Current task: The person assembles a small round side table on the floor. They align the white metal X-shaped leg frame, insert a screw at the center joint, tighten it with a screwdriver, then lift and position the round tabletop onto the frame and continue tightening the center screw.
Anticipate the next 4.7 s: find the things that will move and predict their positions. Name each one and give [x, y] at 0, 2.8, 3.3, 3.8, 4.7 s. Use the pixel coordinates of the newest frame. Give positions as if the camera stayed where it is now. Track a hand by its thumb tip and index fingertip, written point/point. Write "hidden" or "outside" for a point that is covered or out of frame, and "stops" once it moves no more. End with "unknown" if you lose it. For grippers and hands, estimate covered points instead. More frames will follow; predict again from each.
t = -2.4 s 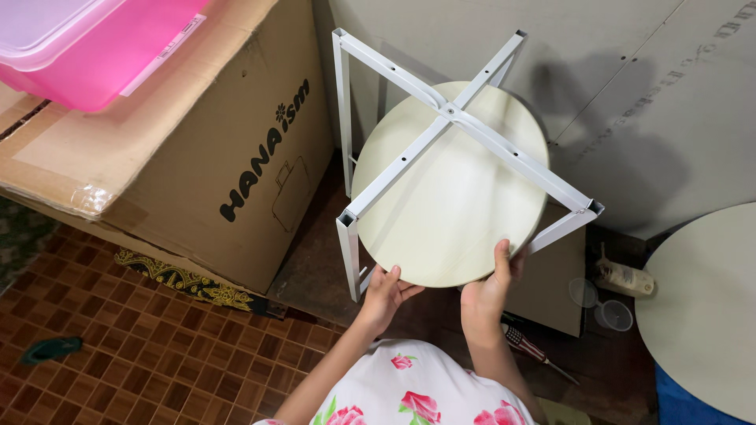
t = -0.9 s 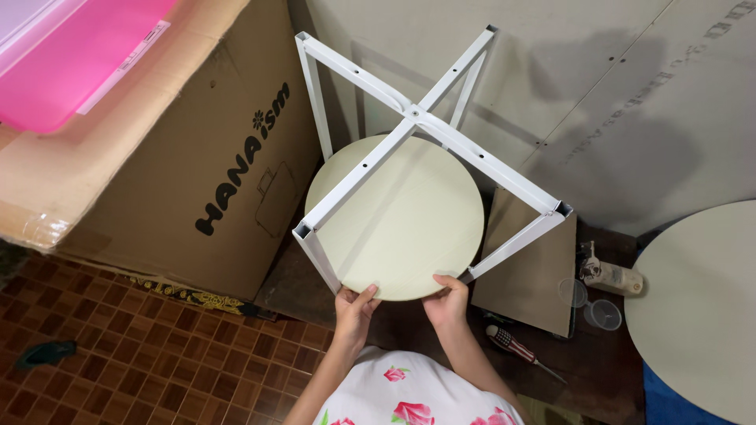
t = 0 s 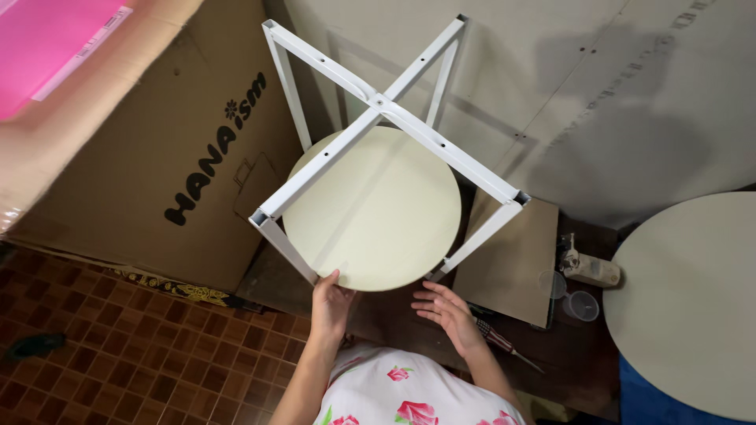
small round cream shelf board: [372, 208] [279, 413] stops
large round cream tabletop: [697, 305] hidden hidden [610, 189] [364, 124]
left hand: [335, 272]/[338, 259] [347, 340]/[306, 335] [475, 359]/[450, 254] [257, 264]/[262, 159] [172, 119]/[189, 106]

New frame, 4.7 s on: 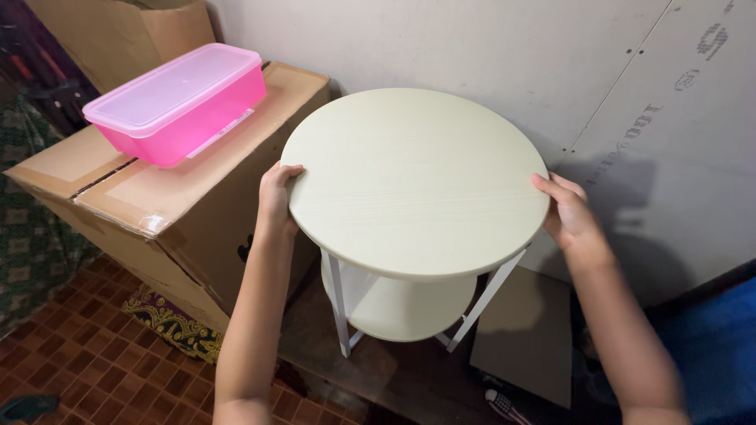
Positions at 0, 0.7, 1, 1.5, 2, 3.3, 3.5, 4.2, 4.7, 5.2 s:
left hand: [297, 167]/[306, 161] [292, 166]/[308, 166] [285, 196]/[317, 185] [303, 225]/[336, 225] [325, 237]/[318, 213] [278, 327]/[232, 315] [246, 380]/[204, 380] outside [195, 419]/[151, 407] [222, 208]/[230, 193]
right hand: [537, 176]/[523, 169] [535, 178]/[515, 172] [555, 194]/[527, 194] [549, 211]/[517, 215] [557, 206]/[528, 206] [640, 279]/[641, 245] [673, 299]/[681, 271] [668, 305]/[688, 281] [651, 238]/[646, 213] [550, 171]/[550, 153]

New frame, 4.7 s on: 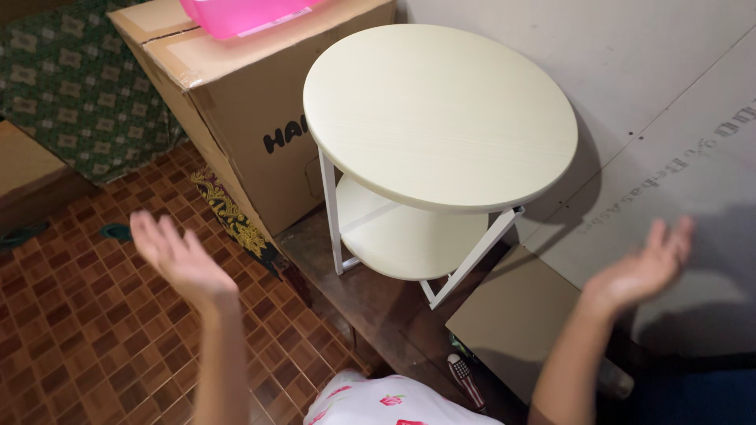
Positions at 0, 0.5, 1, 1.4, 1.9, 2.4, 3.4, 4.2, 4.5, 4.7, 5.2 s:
large round cream tabletop: [439, 116] [439, 116] [436, 118] [436, 128] [562, 209] outside outside outside outside outside outside
left hand: [155, 234]/[135, 221] [229, 81]/[250, 79] [323, 70]/[334, 80] [329, 76]/[338, 56] [398, 205]/[409, 139] [469, 340]/[484, 301] outside/[579, 414] outside outside outside outside
right hand: [674, 250]/[687, 226] [578, 142]/[593, 128] [549, 137]/[553, 119] [566, 162]/[573, 138] [679, 354]/[695, 342] outside outside outside outside outside outside

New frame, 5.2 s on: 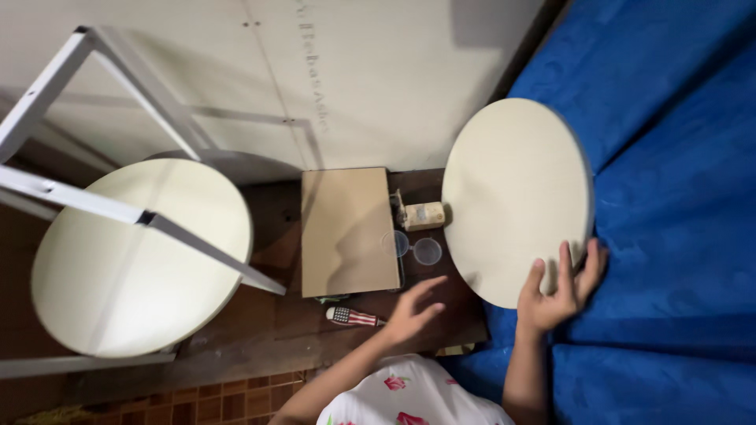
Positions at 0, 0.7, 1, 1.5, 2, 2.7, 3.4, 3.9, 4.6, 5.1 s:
small round cream shelf board: [142, 257] [142, 257] [144, 266] [138, 266] [125, 237] [160, 303] [301, 384] [437, 345] [476, 239] [489, 222]
left hand: [440, 307]/[443, 279] [78, 403]/[34, 422] [56, 389]/[8, 387] [56, 359]/[44, 349] [53, 360]/[35, 350] [122, 374]/[71, 386] [263, 359]/[267, 349] [372, 271]/[371, 243] [452, 145]/[460, 140] [463, 152]/[459, 141]
right hand: [543, 260]/[560, 245] [286, 313]/[277, 308] [248, 294]/[243, 291] [220, 285]/[229, 265] [204, 277]/[222, 249] [243, 329]/[251, 319] [388, 406]/[370, 383] [532, 417]/[519, 367] [474, 308]/[496, 308] [486, 284]/[495, 283]

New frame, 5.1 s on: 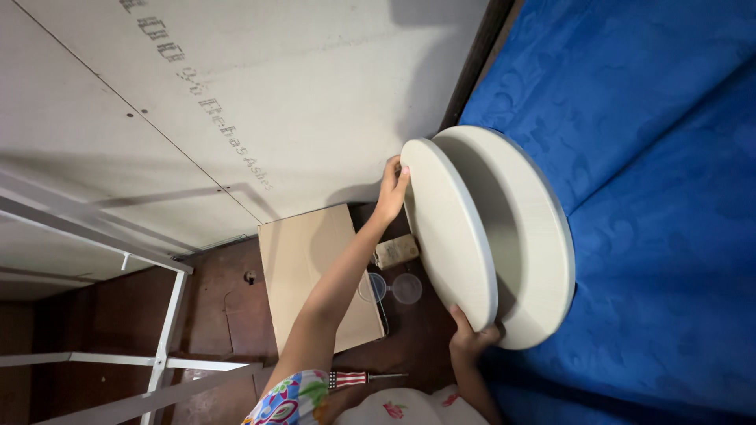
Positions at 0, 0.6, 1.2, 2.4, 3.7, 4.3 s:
small round cream shelf board: [449, 234] [443, 233] [448, 228] [398, 223] stops
screwdriver with American flag handle: [353, 378] [353, 378] [353, 378] [353, 378] [331, 335] outside
left hand: [406, 169]/[401, 156] [418, 206]/[402, 188] [434, 215]/[414, 191] [207, 419]/[207, 401] outside outside
right hand: [457, 304]/[466, 301] [455, 300]/[466, 294] [457, 296]/[462, 286] [429, 288]/[439, 260] [332, 324]/[330, 303] outside

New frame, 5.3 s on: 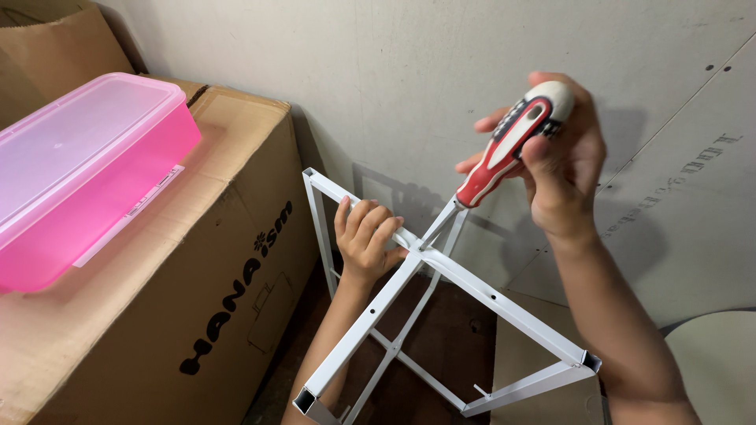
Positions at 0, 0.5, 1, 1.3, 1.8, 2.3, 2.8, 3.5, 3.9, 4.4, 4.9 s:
screwdriver with American flag handle: [496, 162] [454, 164] [482, 184] [479, 185] [488, 202] [450, 214] [473, 193] [471, 198] [475, 206] [478, 222] [478, 213]
right hand: [529, 135]/[529, 76] [483, 127]/[466, 99] [483, 83]/[479, 134] [454, 117]/[437, 139] [430, 160]/[499, 142] [464, 172]/[427, 171] [460, 156]/[439, 130] [447, 163]/[448, 110] [445, 156]/[476, 119] [452, 166]/[458, 135] [446, 158]/[470, 117]

